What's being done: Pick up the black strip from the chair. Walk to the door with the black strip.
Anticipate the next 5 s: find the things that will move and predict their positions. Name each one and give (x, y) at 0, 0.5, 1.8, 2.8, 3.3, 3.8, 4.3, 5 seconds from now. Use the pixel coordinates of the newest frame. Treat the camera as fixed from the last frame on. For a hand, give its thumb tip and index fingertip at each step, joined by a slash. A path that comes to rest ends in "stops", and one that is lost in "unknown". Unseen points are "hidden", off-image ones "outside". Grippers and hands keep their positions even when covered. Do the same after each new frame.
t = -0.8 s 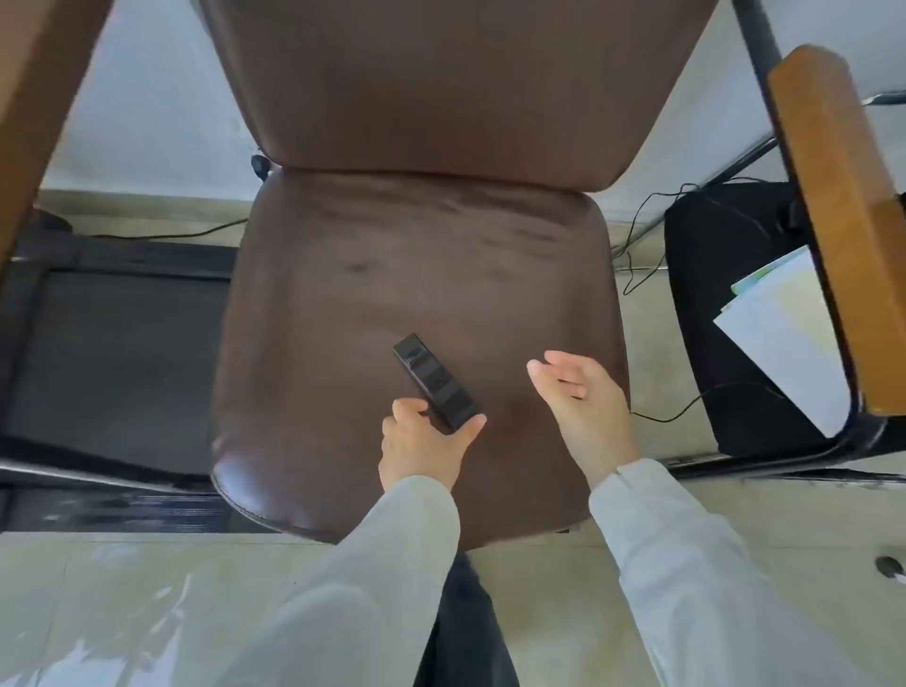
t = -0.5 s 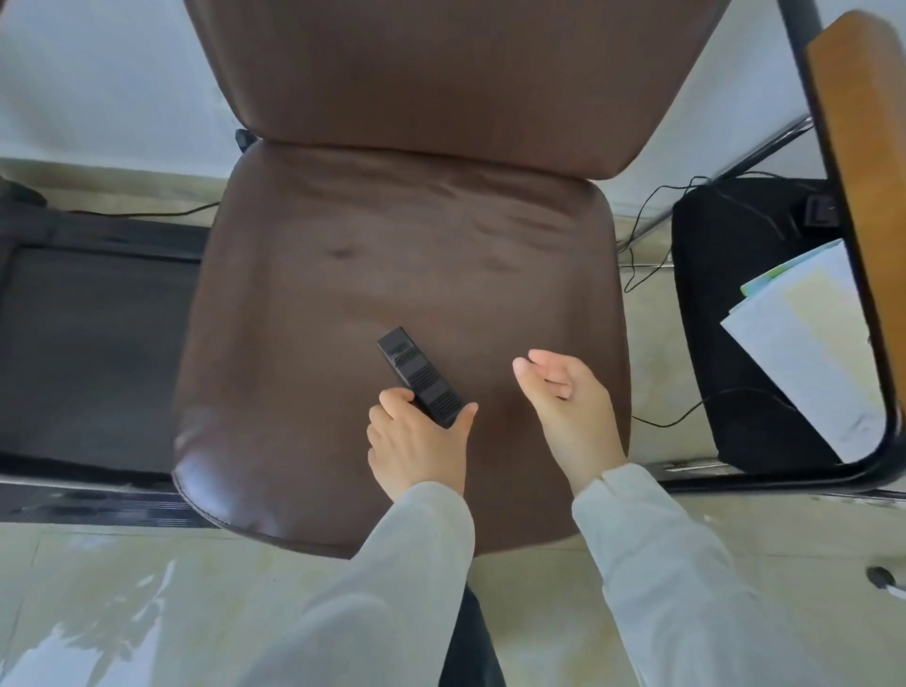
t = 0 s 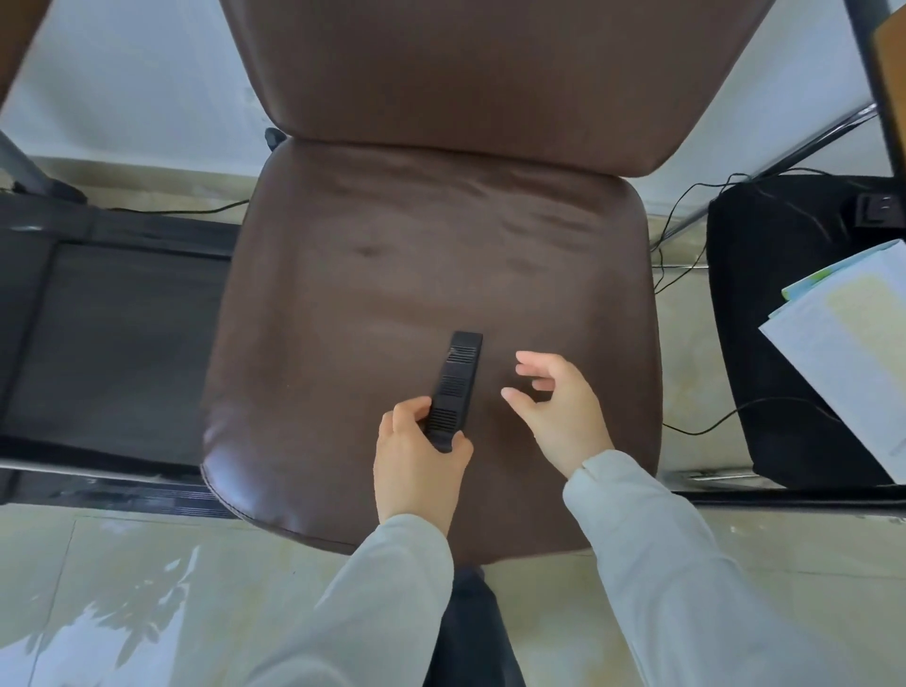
black ribbed wedge strip: (453, 388) (479, 473) hidden hidden hidden hidden hidden hidden
left hand: (461, 429)/(433, 397) (416, 525)/(411, 472) unknown
right hand: (509, 386)/(513, 349) (538, 449)/(533, 396) unknown

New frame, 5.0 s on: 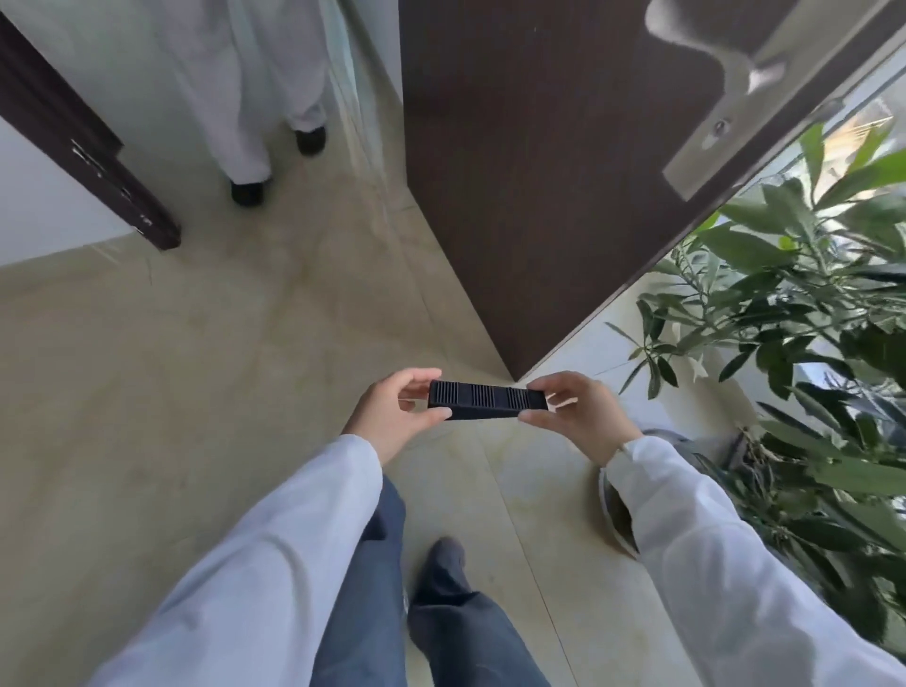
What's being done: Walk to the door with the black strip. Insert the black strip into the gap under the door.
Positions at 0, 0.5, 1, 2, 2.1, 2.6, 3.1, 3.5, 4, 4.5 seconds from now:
black ribbed wedge strip: (487, 399) (458, 309) (471, 317) (465, 361) stops
dark brown wooden door: (566, 149) (566, 149) (566, 149) (566, 149) (566, 149) (566, 149) (531, 301) (530, 303) (527, 308) (514, 315)
left hand: (446, 412)/(445, 374) (426, 313)/(430, 290) (449, 322)/(450, 302) (451, 367)/(451, 355) (451, 370)/(452, 359) (460, 374)/(458, 364) (457, 378)/(456, 367) (456, 371)/(457, 360) stops
right hand: (517, 414)/(527, 391) (485, 321)/(491, 309) (490, 330)/(494, 314) (497, 369)/(503, 363) (511, 376)/(520, 380) (517, 371)/(536, 367) (521, 368)/(532, 367) (520, 368)/(533, 366) (511, 373)/(525, 371) (493, 381)/(503, 381)

